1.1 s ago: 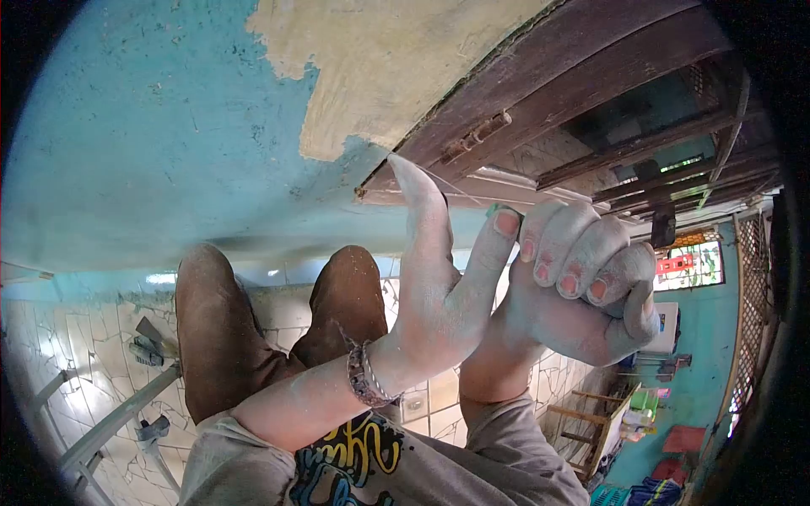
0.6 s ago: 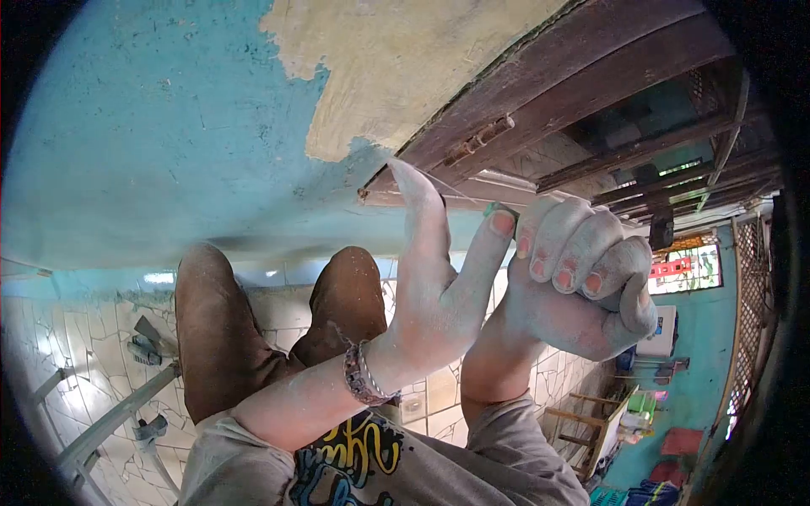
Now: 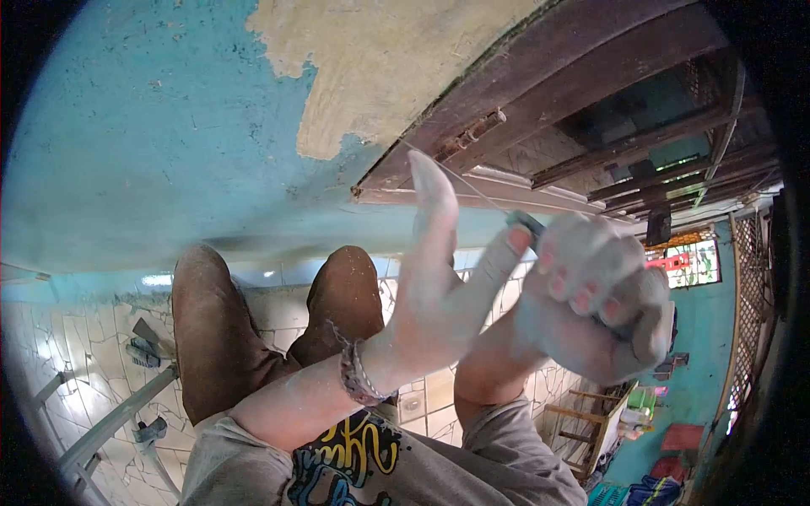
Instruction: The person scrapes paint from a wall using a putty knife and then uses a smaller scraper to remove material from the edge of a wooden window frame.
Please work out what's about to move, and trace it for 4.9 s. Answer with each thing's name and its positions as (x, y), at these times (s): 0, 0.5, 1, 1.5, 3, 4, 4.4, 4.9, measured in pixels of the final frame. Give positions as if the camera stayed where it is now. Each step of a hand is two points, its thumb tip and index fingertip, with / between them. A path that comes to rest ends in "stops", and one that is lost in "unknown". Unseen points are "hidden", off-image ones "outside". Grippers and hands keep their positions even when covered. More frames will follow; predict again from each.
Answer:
metal putty knife with green and black handle: (500, 210) (489, 208) (463, 205) (409, 234) (420, 237) (420, 235) (396, 231) (414, 237)
left hand: (511, 233)/(423, 164) (498, 233)/(415, 167) (484, 226)/(400, 163) (444, 252)/(380, 182) (447, 243)/(394, 177) (441, 250)/(393, 177) (424, 240)/(363, 173) (434, 252)/(390, 178)
right hand: (666, 332)/(608, 325) (654, 301)/(599, 301) (629, 284)/(574, 279) (446, 304)/(436, 262) (449, 275)/(438, 249) (447, 271)/(437, 246) (425, 271)/(414, 243) (440, 273)/(428, 248)

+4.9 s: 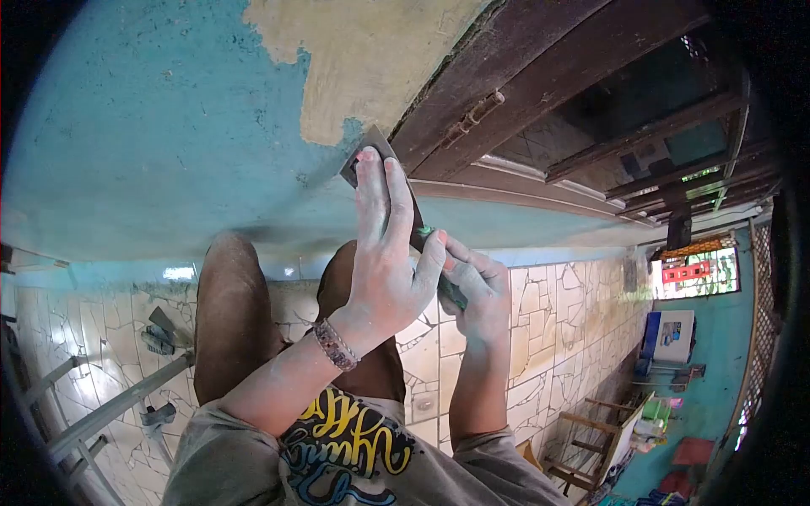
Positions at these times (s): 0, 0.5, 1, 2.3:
metal putty knife with green and black handle: (416, 221) (418, 219) (400, 216) (389, 219)
left hand: (436, 236)/(390, 160) (441, 231)/(386, 154) (427, 228)/(368, 155) (414, 226)/(354, 159)
right hand: (444, 260)/(434, 235) (447, 257)/(436, 232) (435, 258)/(425, 232) (421, 256)/(412, 232)

